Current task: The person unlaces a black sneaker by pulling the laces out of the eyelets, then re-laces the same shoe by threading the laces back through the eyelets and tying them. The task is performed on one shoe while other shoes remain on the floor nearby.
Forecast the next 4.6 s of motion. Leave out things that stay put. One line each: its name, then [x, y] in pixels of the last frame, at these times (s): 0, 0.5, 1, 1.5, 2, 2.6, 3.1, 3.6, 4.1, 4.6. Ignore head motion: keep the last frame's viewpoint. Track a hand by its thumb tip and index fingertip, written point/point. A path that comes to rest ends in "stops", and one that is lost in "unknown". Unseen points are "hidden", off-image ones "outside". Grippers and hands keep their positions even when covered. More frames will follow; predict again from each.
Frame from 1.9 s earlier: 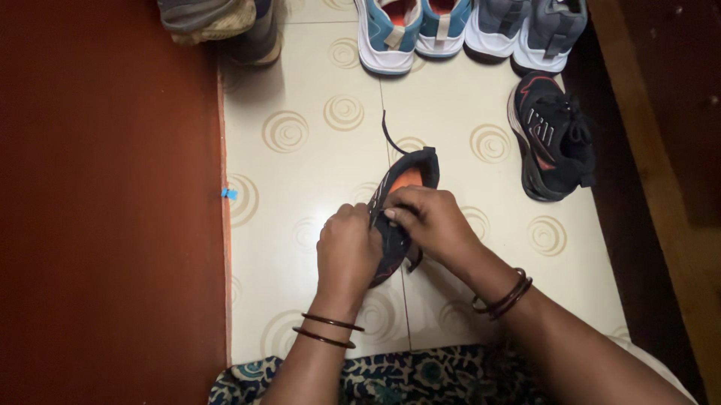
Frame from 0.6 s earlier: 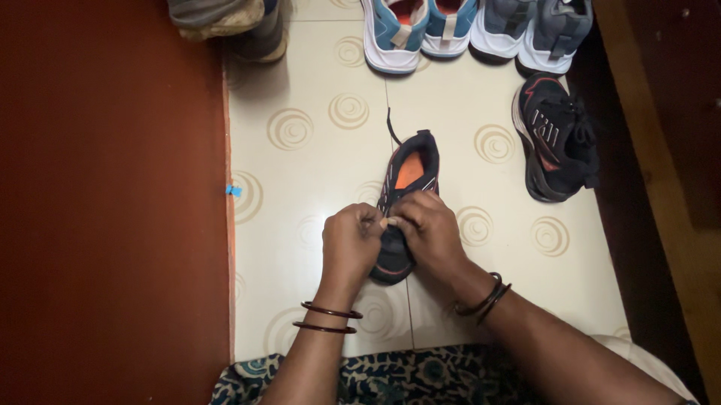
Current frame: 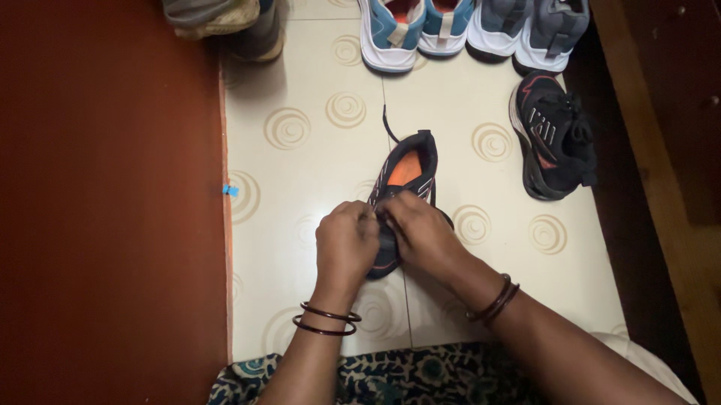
black sneaker with orange insole: [400, 200] [401, 199] [401, 199] [402, 200] [402, 200] [390, 205] [403, 212] [406, 218] [402, 221] [394, 217]
black shoelace: [384, 223] [384, 219] [385, 220] [386, 220] [387, 222] [384, 227] [396, 233] [375, 223] [396, 242] [396, 238]
left hand: [369, 218]/[371, 211] [381, 220]/[372, 217] [377, 217]/[375, 210] [379, 215]/[375, 208] [379, 210]/[376, 208] [316, 208]/[322, 204] [375, 215]/[367, 204] [233, 185]/[229, 192] [382, 228]/[372, 229] [376, 218]/[365, 217]
right hand: [390, 220]/[382, 208] [392, 219]/[389, 210] [387, 215]/[386, 207] [388, 213]/[391, 206] [388, 213]/[394, 205] [417, 203]/[419, 195] [425, 210]/[421, 200] [432, 219]/[427, 209] [423, 217]/[426, 207] [424, 242]/[426, 230]

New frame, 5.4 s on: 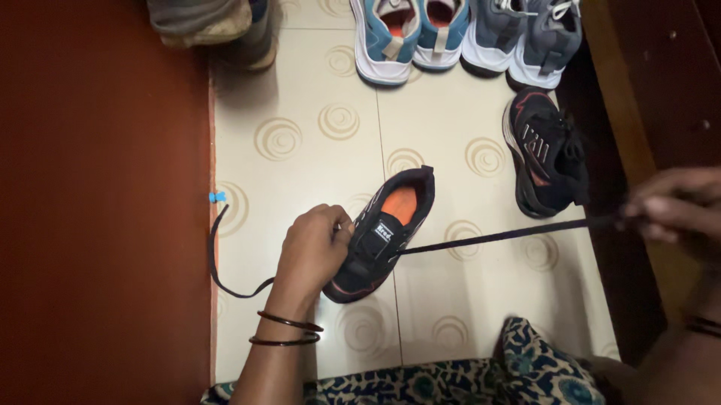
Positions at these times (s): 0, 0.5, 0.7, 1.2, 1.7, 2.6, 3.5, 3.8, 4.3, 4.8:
black shoelace: [408, 251] [400, 258] [396, 260] [379, 245] [375, 247] [377, 247] [381, 242] [385, 247] [370, 244] [379, 249]
left hand: [348, 227]/[345, 228] [375, 227]/[362, 222] [374, 227]/[363, 231] [370, 239]/[363, 236] [369, 238]/[365, 235] [374, 239]/[372, 235] [378, 225]/[373, 228] [373, 220]/[365, 230] [325, 203]/[317, 212] [338, 210]/[328, 197]
right hand: [618, 207]/[606, 211] [667, 202]/[653, 201] [593, 229]/[575, 220] [387, 240]/[386, 234] [386, 245]/[386, 237] [387, 240]/[388, 233] [388, 226]/[395, 214] [407, 202]/[406, 198] [407, 214]/[409, 220] [416, 219]/[419, 227]

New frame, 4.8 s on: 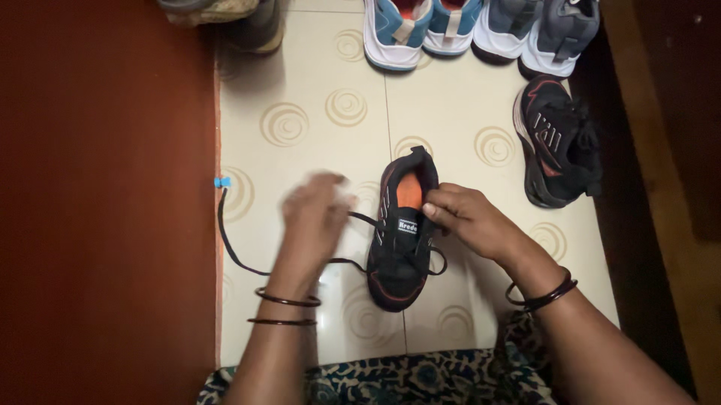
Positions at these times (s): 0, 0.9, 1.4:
black shoelace: [389, 239] [375, 245] [375, 245]
left hand: [346, 199]/[335, 185] [374, 216]/[363, 216] [356, 208]/[364, 184]
right hand: [425, 209]/[427, 217] [418, 213]/[426, 216] [394, 249]/[384, 239]

